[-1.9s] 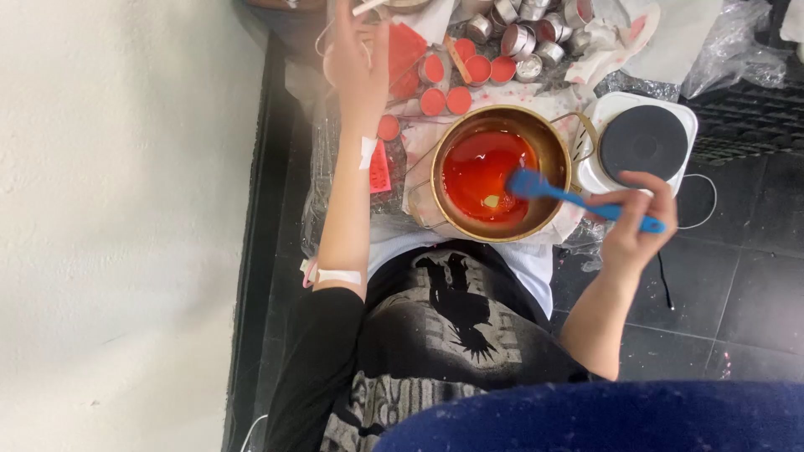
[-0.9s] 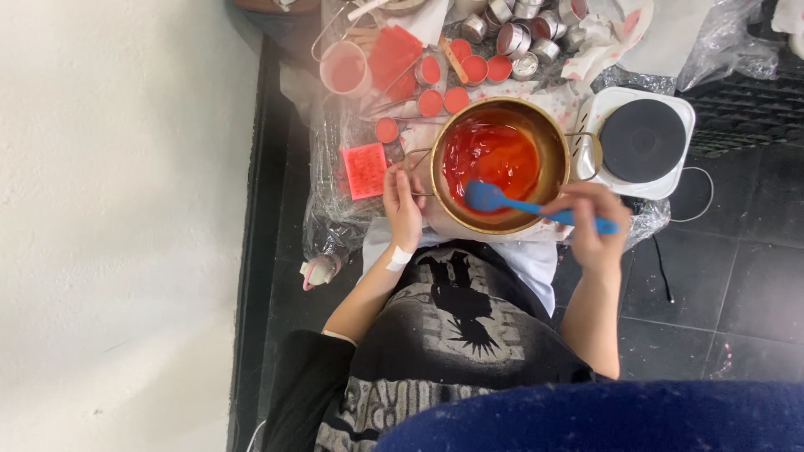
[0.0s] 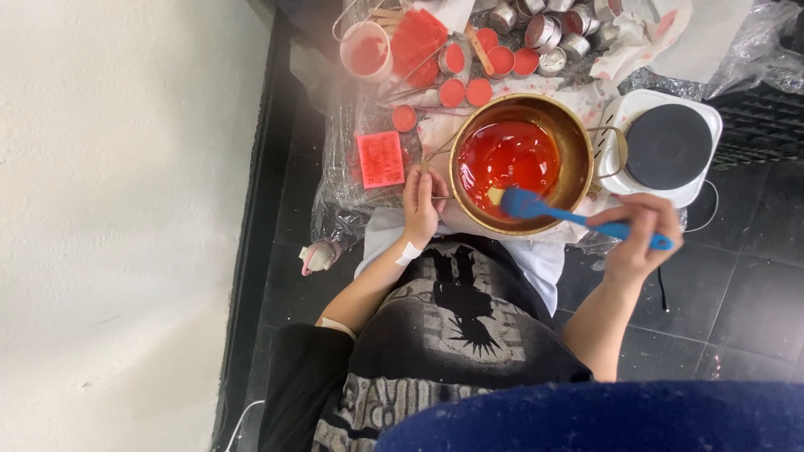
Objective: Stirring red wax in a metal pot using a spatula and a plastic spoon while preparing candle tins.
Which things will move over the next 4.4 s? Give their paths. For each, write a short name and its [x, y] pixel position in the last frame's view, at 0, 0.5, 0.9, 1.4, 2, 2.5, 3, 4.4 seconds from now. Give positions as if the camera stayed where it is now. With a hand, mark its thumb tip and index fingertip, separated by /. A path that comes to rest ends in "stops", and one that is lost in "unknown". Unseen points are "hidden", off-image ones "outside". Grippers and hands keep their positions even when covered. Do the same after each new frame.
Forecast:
blue silicone spatula: [580, 220] [581, 184] [583, 183] [550, 192] [602, 194] [614, 152] [546, 113] [580, 177]
right hand: [651, 206]/[625, 197] [621, 184]/[605, 178] [627, 180]/[610, 175] [582, 192]/[567, 187] [636, 186]/[626, 195] [620, 152]/[637, 151] [553, 113]/[555, 101] [602, 156]/[588, 168]

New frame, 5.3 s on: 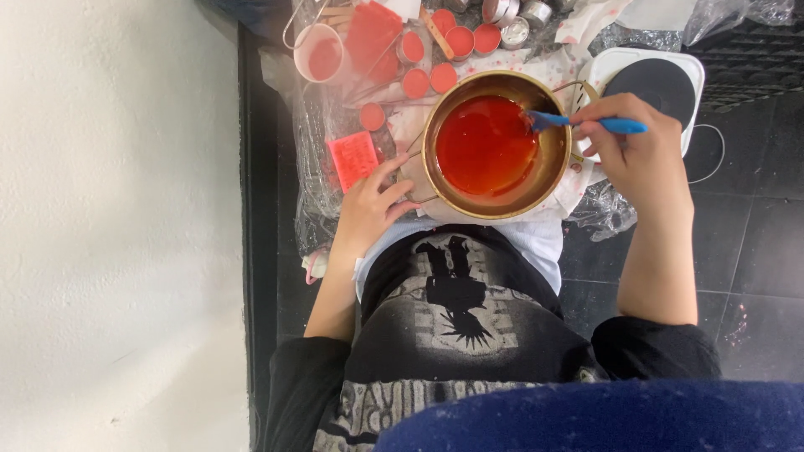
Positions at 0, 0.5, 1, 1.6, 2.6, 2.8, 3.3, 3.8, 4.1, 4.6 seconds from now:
blue silicone spatula: [580, 123] [560, 175] [592, 144] [556, 169] [519, 181] [534, 162] [550, 175] [517, 177] [521, 167] [533, 136]
left hand: [419, 208]/[409, 186] [424, 202]/[412, 182] [416, 209]/[403, 189] [419, 210]/[408, 193] [421, 192]/[405, 173] [422, 189]/[407, 173] [413, 183]/[408, 177] [418, 187]/[416, 184] [436, 210]/[424, 188] [436, 208]/[425, 188]
right hand: [582, 119]/[584, 119] [567, 153]/[567, 163] [600, 141]/[613, 130] [565, 164]/[572, 160] [544, 185]/[536, 203] [563, 167]/[546, 186] [602, 159]/[566, 191] [538, 171]/[530, 191] [541, 171]/[524, 175] [561, 135]/[540, 113]

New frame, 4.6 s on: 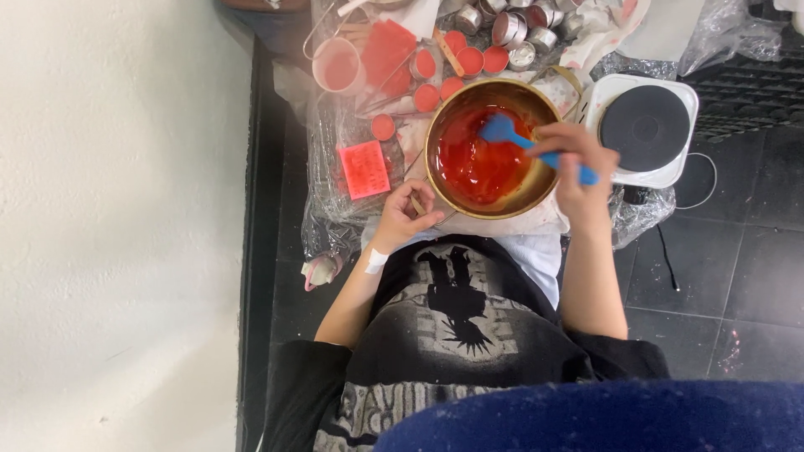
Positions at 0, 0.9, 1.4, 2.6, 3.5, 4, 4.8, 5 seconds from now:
blue silicone spatula: [538, 149] [565, 177] [563, 123] [530, 168] [527, 186] [564, 175] [543, 196] [530, 179]
right hand: [565, 148]/[544, 128] [581, 173]/[595, 161] [572, 102]/[578, 108] [545, 163]/[539, 141] [540, 192]/[528, 179] [592, 170]/[581, 158] [569, 178]/[560, 170] [545, 174]/[539, 160]

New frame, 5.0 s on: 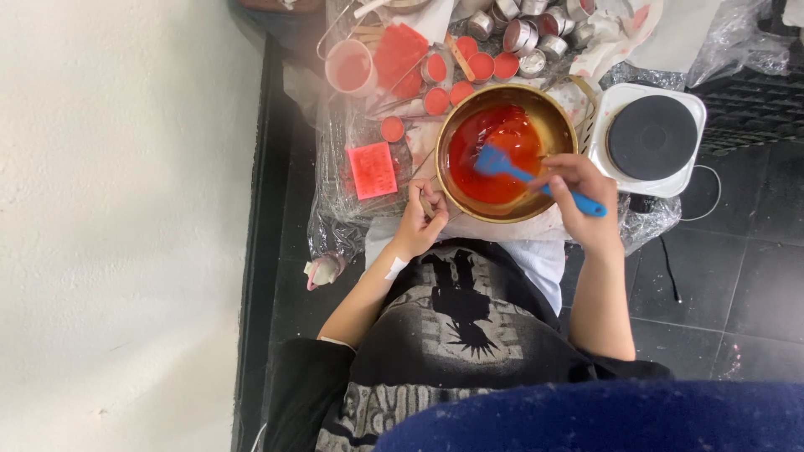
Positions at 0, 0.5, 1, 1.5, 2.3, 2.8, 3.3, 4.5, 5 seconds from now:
blue silicone spatula: [539, 183] [554, 165] [561, 190] [536, 188] [567, 180] [538, 188] [556, 180] [535, 170] [548, 165]
right hand: [555, 178]/[549, 164] [570, 158]/[563, 150] [584, 165]/[568, 167] [542, 183]/[534, 172] [596, 161]/[582, 162] [549, 182]/[542, 172] [571, 174]/[560, 172] [540, 162]/[534, 154] [564, 146]/[556, 142]

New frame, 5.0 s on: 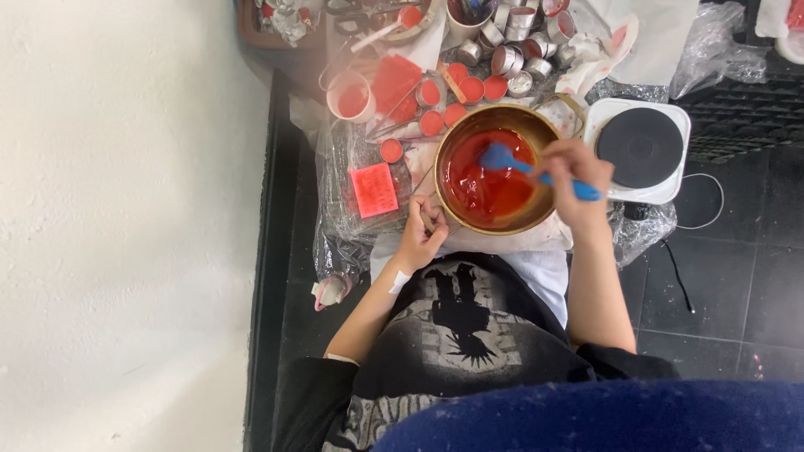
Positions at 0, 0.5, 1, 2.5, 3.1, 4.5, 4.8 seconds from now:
blue silicone spatula: [539, 175] [530, 195] [528, 188] [559, 192] [557, 193] [537, 174] [534, 173]
right hand: [553, 155]/[545, 152] [542, 173]/[527, 174] [534, 177]/[527, 177] [582, 172]/[556, 181] [579, 171]/[557, 181] [548, 161]/[538, 162] [544, 165]/[541, 160]

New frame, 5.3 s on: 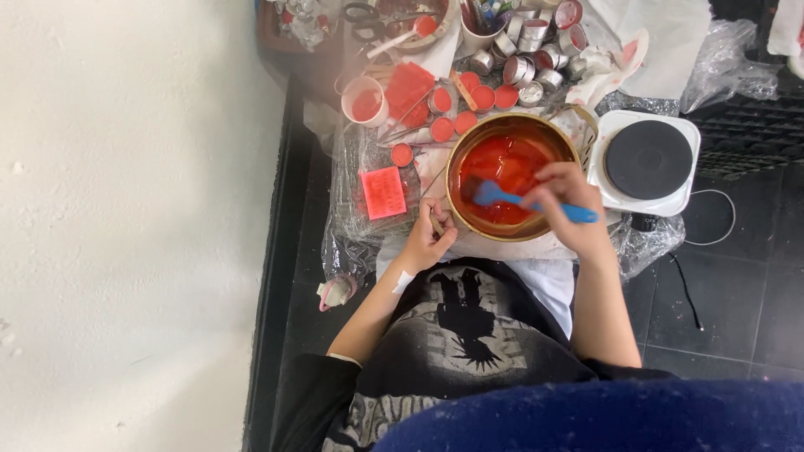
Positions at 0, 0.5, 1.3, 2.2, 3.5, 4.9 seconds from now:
blue silicone spatula: [531, 203] [558, 200] [526, 187] [529, 209] [588, 190] [526, 241]
left hand: [454, 230]/[440, 215] [455, 232]/[439, 217] [457, 231]/[442, 213] [456, 231]/[442, 214] [437, 221]/[425, 191] [429, 176]/[393, 130]
right hand: [539, 190]/[543, 178] [578, 176]/[561, 183] [528, 189]/[529, 182] [535, 200]/[531, 198] [615, 202]/[615, 196] [379, 66]/[373, 38]

